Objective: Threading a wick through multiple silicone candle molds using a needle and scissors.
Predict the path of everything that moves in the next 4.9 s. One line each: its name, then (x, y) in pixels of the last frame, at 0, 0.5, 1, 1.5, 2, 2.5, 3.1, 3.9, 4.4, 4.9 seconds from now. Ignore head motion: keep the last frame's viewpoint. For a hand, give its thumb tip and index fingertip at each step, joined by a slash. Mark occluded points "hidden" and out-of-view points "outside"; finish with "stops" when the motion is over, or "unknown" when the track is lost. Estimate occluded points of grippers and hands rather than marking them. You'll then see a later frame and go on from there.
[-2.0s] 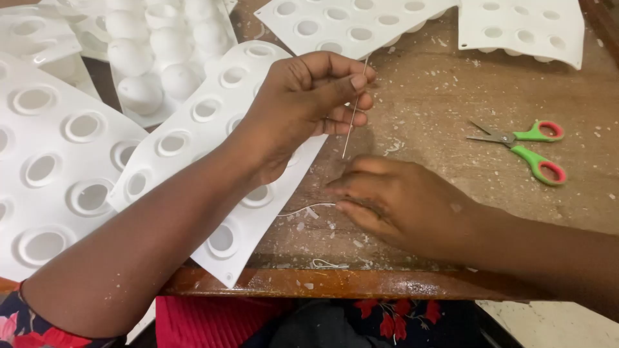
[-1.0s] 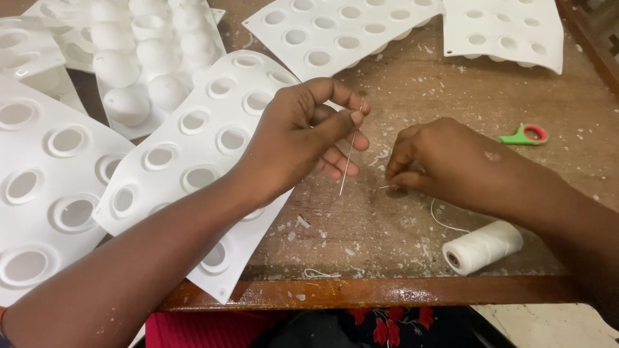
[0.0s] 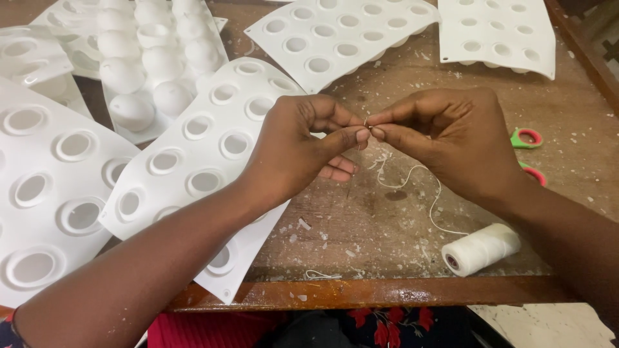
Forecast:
long metal needle: (361, 145) (355, 159) (360, 158) (362, 157) (363, 157) (362, 156) (362, 159) (357, 162) (363, 164) (362, 178)
white wick thread: (414, 169) (406, 183) (407, 182) (405, 183) (403, 186) (398, 212) (398, 211) (396, 211) (398, 221) (394, 222)
left hand: (362, 133)/(365, 134) (363, 131)/(366, 133) (368, 136)/(370, 135) (372, 137)/(372, 137) (371, 136)/(371, 137) (370, 137)/(370, 138) (370, 138)/(371, 136) (367, 138)/(366, 140) (371, 134)/(375, 123) (348, 140)/(362, 119)
right hand: (384, 131)/(378, 124) (381, 138)/(378, 127) (390, 123)/(387, 120) (387, 130)/(386, 127) (388, 133)/(388, 128) (388, 133)/(385, 127) (388, 134)/(384, 127) (386, 138)/(379, 132) (386, 138)/(375, 138) (380, 144)/(367, 148)

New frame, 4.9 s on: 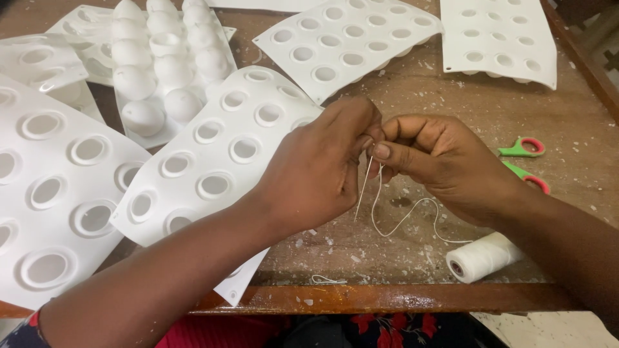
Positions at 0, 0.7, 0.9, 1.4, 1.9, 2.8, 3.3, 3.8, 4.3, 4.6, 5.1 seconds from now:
long metal needle: (365, 184) (423, 156) (405, 152) (355, 142) (362, 143) (472, 76) (416, 114) (405, 104) (394, 95) (391, 98) (392, 102)
white wick thread: (397, 227) (402, 232) (395, 241) (412, 239) (372, 241) (403, 218) (451, 224) (391, 237) (417, 228) (439, 238) (455, 237)
white silicone candle mold: (219, 174) (219, 174) (219, 174) (219, 174) (236, 165) (309, 137) (356, 125) (318, 125) (320, 99) stops
left hand: (352, 147)/(365, 126) (350, 126)/(355, 122) (350, 131)/(356, 126) (288, 120)/(282, 84) (294, 195)/(283, 174) (313, 124)/(284, 124) (353, 161)/(322, 70) (379, 157)/(370, 137) (329, 91)/(327, 75) (322, 95)/(319, 79) (265, 140)/(264, 130)
right hand: (382, 151)/(370, 154) (386, 169)/(374, 153) (389, 164)/(382, 154) (373, 164)/(359, 169) (373, 159)/(362, 163) (448, 93)/(440, 106) (421, 111)/(414, 123) (414, 120)/(407, 124) (432, 116)/(440, 141) (430, 122)/(444, 146) (430, 126)/(415, 127)

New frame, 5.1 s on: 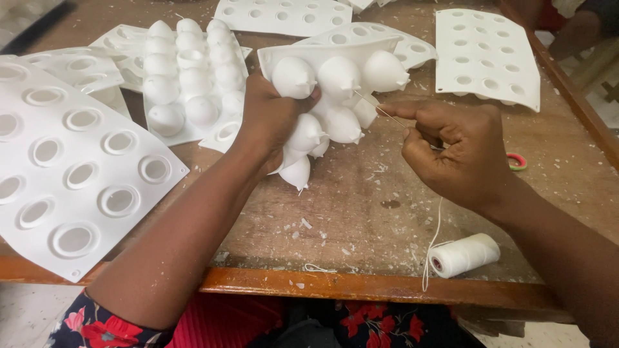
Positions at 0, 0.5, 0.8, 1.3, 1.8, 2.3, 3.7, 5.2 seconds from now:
long metal needle: (379, 108) (381, 109) (381, 110) (382, 111) (377, 115) (378, 119) (389, 119) hidden
white wick thread: (435, 235) (442, 234) (411, 238) (443, 237) (437, 240) (439, 242) (396, 247) (372, 248)
white silicone candle mold: (315, 106) (313, 104) (314, 105) (313, 106) (310, 106) (311, 105) (318, 112) (312, 126)
left hand: (266, 145)/(266, 135) (265, 155)/(265, 147) (269, 162)/(269, 153) (309, 95)/(307, 84) (314, 88)/(312, 79) (316, 95)/(315, 79) (322, 114)/(334, 97) (345, 133)/(355, 111)
right hand: (413, 131)/(400, 132) (414, 132)/(431, 158) (413, 131)/(425, 154) (412, 131)/(425, 155) (412, 137)/(394, 136) (403, 140)/(379, 129) (390, 131)/(393, 123) (375, 144)/(397, 122)

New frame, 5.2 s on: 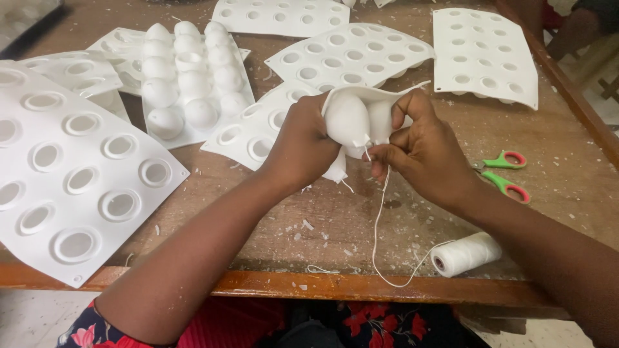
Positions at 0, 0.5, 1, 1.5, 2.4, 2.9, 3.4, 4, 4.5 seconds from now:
long metal needle: hidden hidden (401, 156) (524, 48) (421, 191) hidden hidden hidden hidden
white wick thread: (375, 246) (366, 269) (372, 274) (389, 270) (395, 244) (444, 207) (459, 224) stops
white silicone candle mold: (314, 126) (310, 140) (312, 140) (314, 139) (326, 134) stops
left hand: (346, 133)/(356, 111) (362, 172)/(405, 158) (359, 182)/(402, 171) (356, 196)/(393, 176) (376, 180)/(396, 160) (370, 186)/(414, 162) (369, 188)/(414, 160) (379, 182)/(419, 150) (379, 170)/(405, 124)
right hand: (376, 143)/(397, 121) (392, 144)/(387, 145) (393, 146)/(391, 152) (550, 0)/(555, 37) (419, 201)/(411, 205) (445, 223)/(450, 226) (488, 197)/(495, 195) (510, 188)/(500, 161) (502, 186)/(509, 172)

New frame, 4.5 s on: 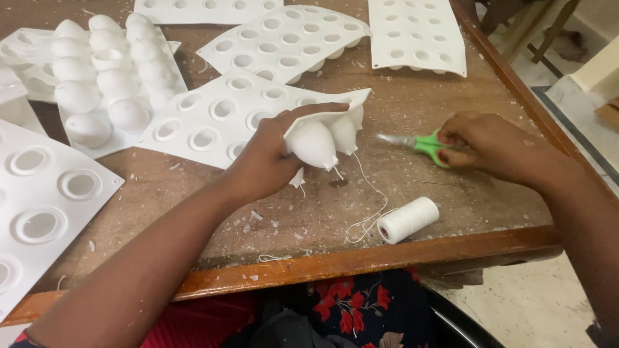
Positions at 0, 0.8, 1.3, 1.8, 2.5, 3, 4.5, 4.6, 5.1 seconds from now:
long metal needle: hidden hidden hidden hidden (453, 184) (453, 184) (453, 184) (453, 184) (420, 178)
white silicone candle mold: (261, 124) (267, 121) (267, 121) (267, 123) (267, 121) (268, 122) (258, 147) stops
green and red scissors: (424, 145) (444, 160) (375, 225) (364, 201) (366, 197) (365, 200) (427, 134) (426, 135) (406, 135)
left hand: (319, 158)/(337, 109) (327, 151)/(347, 107) (319, 143)/(342, 103) (312, 145)/(345, 106) (314, 143)/(349, 104) (317, 148)/(346, 109) (293, 274)/(334, 204) (320, 255)/(344, 209) (363, 179)/(377, 173)
right hand: (440, 161)/(446, 147) (442, 174)/(418, 184) (398, 233)/(367, 271) (396, 193)/(355, 236) (389, 186)/(359, 228) (391, 187)/(357, 230) (443, 147)/(446, 136) (442, 153)/(443, 147) (423, 185)/(433, 183)

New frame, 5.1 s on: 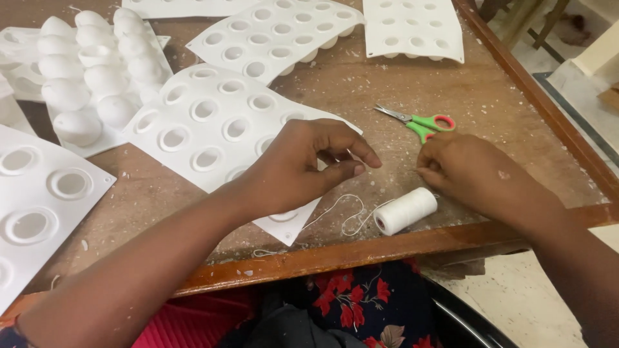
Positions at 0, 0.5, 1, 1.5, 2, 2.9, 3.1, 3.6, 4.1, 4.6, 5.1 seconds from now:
long metal needle: (416, 169) (371, 162) (347, 170) (318, 143) (321, 145) (344, 159) (344, 161) (346, 165) stops
white wick thread: (350, 198) (350, 198) (350, 198) hidden hidden (370, 208) (370, 208) (370, 209) stops
left hand: (358, 170)/(373, 164) (356, 156)/(357, 169) (351, 163)/(362, 163) (324, 115)/(336, 108) (326, 114)/(338, 105) (349, 141)/(357, 138) (352, 147)/(358, 144) (354, 152)/(359, 148) (352, 154)/(358, 152) stops
right hand: (420, 177)/(430, 174) (365, 195)/(358, 188) (338, 217)/(332, 202) (326, 237)/(326, 228) (339, 238)/(334, 227) (369, 139)/(370, 131) (366, 140)/(370, 131) (372, 146)/(374, 136) (370, 154)/(373, 142) (369, 158)/(371, 148) (370, 159)/(371, 150)

